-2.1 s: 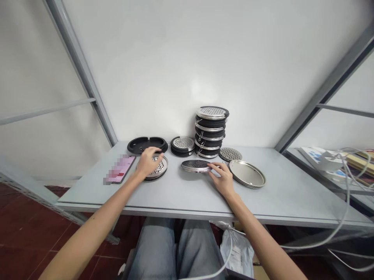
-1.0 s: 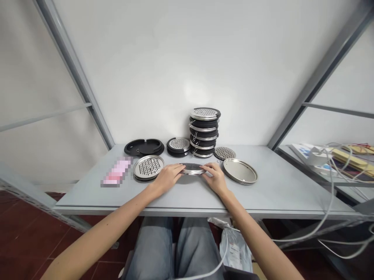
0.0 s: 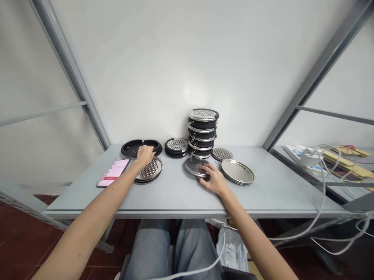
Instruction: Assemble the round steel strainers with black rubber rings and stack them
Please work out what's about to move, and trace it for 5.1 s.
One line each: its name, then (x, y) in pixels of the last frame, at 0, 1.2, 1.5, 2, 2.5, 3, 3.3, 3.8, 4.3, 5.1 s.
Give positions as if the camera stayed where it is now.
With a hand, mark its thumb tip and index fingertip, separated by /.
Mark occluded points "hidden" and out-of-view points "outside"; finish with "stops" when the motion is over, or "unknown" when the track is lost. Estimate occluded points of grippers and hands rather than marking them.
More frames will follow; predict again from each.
round perforated steel strainer: (198, 166) (201, 168) (201, 168) (201, 168) (201, 168) (196, 168) (198, 164) (195, 170) (187, 169) (188, 172)
black rubber ring base: (146, 146) (185, 181) (185, 178) (186, 169) (184, 171) (176, 182) (179, 185) (181, 171) (180, 170) (187, 171)
left hand: (155, 152)/(154, 151) (166, 185)/(176, 188) (164, 180)/(172, 181) (169, 172)/(175, 161) (180, 181)/(183, 177) (161, 190)/(170, 188) (163, 191)/(171, 190) (170, 180)/(182, 170) (173, 182)/(184, 173) (183, 181)/(184, 169)
right hand: (201, 178)/(199, 169) (205, 173)/(206, 159) (202, 175)/(197, 166) (202, 174)/(198, 168) (197, 177)/(197, 164) (196, 178)/(196, 168) (204, 172)/(202, 164) (201, 183)/(195, 176) (195, 183)/(190, 174) (196, 183)/(196, 166)

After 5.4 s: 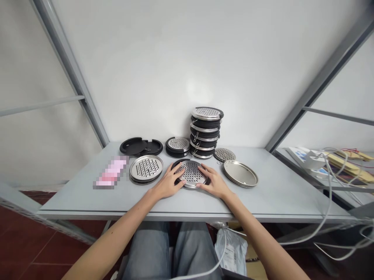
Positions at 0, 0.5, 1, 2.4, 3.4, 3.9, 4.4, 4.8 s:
round perforated steel strainer: (191, 173) (191, 173) (190, 173) (190, 167) (194, 166) (195, 168) (193, 170) (193, 171)
left hand: (184, 182)/(186, 170) (187, 188)/(184, 164) (188, 190)/(178, 160) (185, 176)/(184, 166) (177, 168)/(181, 162) (183, 176)/(186, 167) stops
right hand: (197, 185)/(198, 166) (196, 185)/(197, 166) (198, 188)/(197, 167) (201, 178)/(202, 161) (209, 171)/(207, 163) (206, 175)/(202, 168) stops

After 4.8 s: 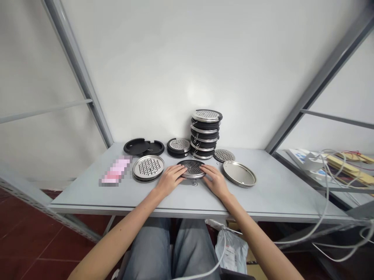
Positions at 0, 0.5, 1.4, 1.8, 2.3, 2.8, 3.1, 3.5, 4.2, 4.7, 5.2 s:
round perforated steel strainer: (192, 169) (193, 169) (188, 156) (177, 143) stops
black rubber ring base: (192, 170) (193, 170) (188, 159) (177, 146) stops
left hand: (184, 178)/(188, 169) (180, 176)/(186, 169) (174, 162)/(180, 157) (167, 148)/(171, 144) (171, 150)/(174, 143) (179, 149)/(177, 142) (179, 149)/(179, 142) (179, 150)/(179, 142) (183, 178)/(185, 178) stops

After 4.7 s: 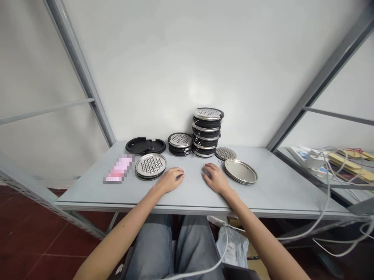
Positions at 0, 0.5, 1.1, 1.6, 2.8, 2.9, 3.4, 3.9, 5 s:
shallow round steel dish: (241, 170) (241, 170) (241, 170) (242, 168) (190, 166) stops
thin perforated steel disc: (226, 153) (226, 153) (226, 153) (226, 153) (226, 153) (226, 153) (225, 154) (230, 150) (191, 168)
left hand: (183, 176)/(186, 176) (183, 177)/(186, 177) (180, 172)/(183, 174) (181, 173)/(183, 176) (184, 181)/(187, 174) (184, 181)/(187, 175) (184, 180)/(187, 177) (183, 179)/(186, 177) (185, 179)/(186, 165)
right hand: (204, 173)/(202, 169) (205, 173)/(203, 170) (210, 170)/(208, 167) (231, 166)/(230, 160) (217, 160)/(215, 155) (221, 157)/(222, 152) (222, 157)/(225, 153) (232, 152)/(230, 151) (199, 172)/(195, 170)

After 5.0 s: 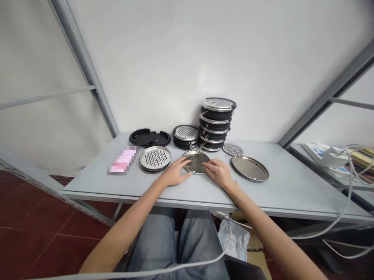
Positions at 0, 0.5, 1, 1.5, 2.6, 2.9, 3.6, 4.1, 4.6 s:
left hand: (191, 174)/(192, 159) (190, 175)/(193, 164) (190, 174)/(193, 166) (190, 175)/(191, 164) (191, 174)/(191, 162) (190, 171)/(191, 162) (191, 172)/(193, 166) (190, 171)/(191, 166) (196, 163)/(193, 163)
right hand: (206, 167)/(201, 165) (211, 161)/(208, 160) (210, 165)/(208, 158) (209, 165)/(207, 159) (208, 165)/(205, 163) (210, 165)/(207, 164) (211, 163)/(210, 160) stops

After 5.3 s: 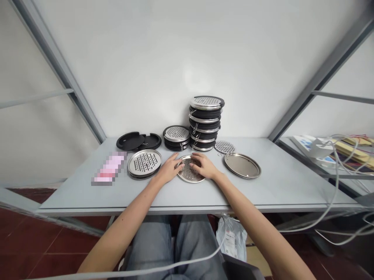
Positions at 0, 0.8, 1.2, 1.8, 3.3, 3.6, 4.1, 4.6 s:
left hand: (184, 165)/(185, 161) (189, 184)/(188, 157) (189, 184)/(187, 157) (188, 185)/(185, 157) (188, 181)/(186, 157) (188, 180)/(185, 157) (188, 182)/(187, 158) (186, 175)/(185, 160)
right hand: (191, 165)/(189, 157) (192, 160)/(189, 158) (192, 162)/(189, 159) (192, 162)/(190, 159) (200, 152)/(194, 155) (197, 157)/(194, 158) (196, 160)/(194, 160) (199, 159)/(197, 159)

